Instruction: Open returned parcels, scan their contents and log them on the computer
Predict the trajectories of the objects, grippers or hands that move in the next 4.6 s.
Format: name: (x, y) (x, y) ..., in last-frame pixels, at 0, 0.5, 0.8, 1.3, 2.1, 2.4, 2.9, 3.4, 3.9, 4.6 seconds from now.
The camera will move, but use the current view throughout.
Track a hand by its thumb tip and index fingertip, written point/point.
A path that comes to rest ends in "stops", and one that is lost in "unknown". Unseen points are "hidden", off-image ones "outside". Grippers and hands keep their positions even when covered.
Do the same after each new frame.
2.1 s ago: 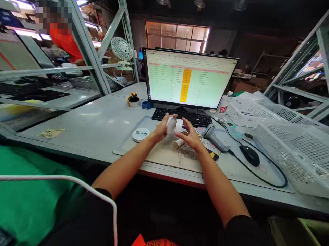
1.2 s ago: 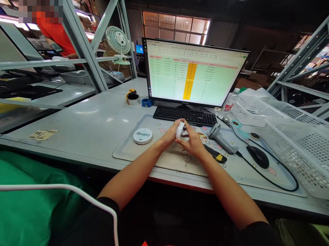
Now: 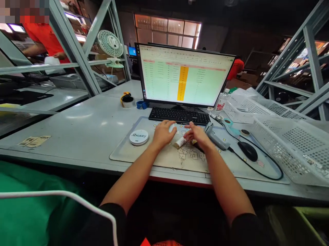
round white beauty compact: (171, 128) (154, 133) stops
small beige bottle with white cap: (180, 142) (184, 136) (177, 129) (178, 130) (174, 128) (169, 126) stops
gray barcode scanner: (216, 138) (212, 134) (208, 135) (202, 138) (211, 139) stops
left hand: (175, 131)/(175, 125) (186, 139)/(182, 138) (178, 127)/(179, 127) (182, 129)/(179, 129) (176, 131)/(172, 127) (172, 127)/(168, 117) (195, 122)/(197, 119) (201, 124)/(200, 118) stops
right hand: (189, 121)/(185, 130) (211, 140)/(213, 135) (208, 143)/(207, 143) (203, 144)/(204, 142) (241, 146)/(244, 140) (242, 147)/(242, 142) stops

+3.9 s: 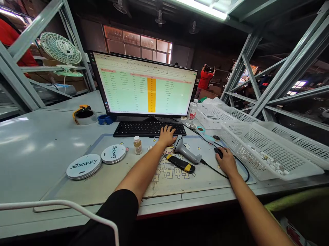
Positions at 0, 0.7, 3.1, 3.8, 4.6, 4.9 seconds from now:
black computer mouse: (219, 152) (219, 153) (221, 162) stops
right hand: (217, 153)/(217, 148) (217, 153)/(217, 148) (228, 146)/(228, 150) (173, 203)/(155, 170) (199, 197)/(177, 176) (194, 198)/(175, 184)

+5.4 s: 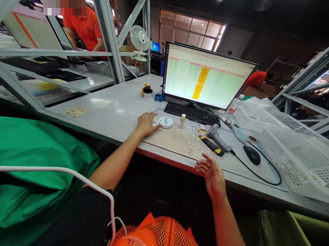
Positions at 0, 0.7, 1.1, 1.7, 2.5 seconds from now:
round white beauty compact: (153, 122) (169, 172) (171, 182) (180, 193) (194, 179)
left hand: (161, 124)/(158, 116) (169, 177)/(175, 158) (166, 185)/(169, 176) (182, 168)/(189, 176) (195, 170)/(198, 164)
right hand: (213, 159)/(203, 154) (192, 173)/(181, 169) (170, 188)/(170, 178) (174, 215)/(180, 184) (198, 192)/(199, 169)

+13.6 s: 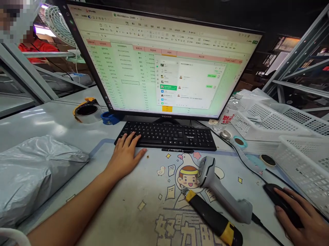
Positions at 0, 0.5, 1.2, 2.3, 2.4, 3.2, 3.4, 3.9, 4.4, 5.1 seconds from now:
black computer mouse: (282, 203) (277, 199) (277, 198) (279, 198) (278, 198) (278, 199) (279, 198) (276, 191) stops
right hand: (277, 207)/(274, 190) (276, 202)/(271, 187) (276, 201)/(270, 185) (277, 202)/(271, 186) (277, 201)/(271, 185) (277, 201)/(273, 184) (280, 201)/(276, 184) (275, 194)/(272, 178) (270, 192)/(271, 176) (271, 194)/(269, 179)

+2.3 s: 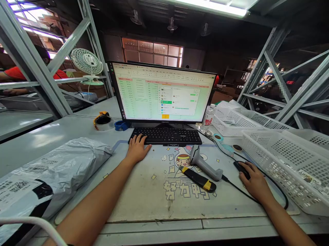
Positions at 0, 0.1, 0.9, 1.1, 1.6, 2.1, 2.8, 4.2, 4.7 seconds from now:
right hand: (241, 171)/(238, 163) (241, 171)/(238, 163) (241, 171)/(239, 162) (242, 170)/(240, 161) (240, 167)/(239, 158) stops

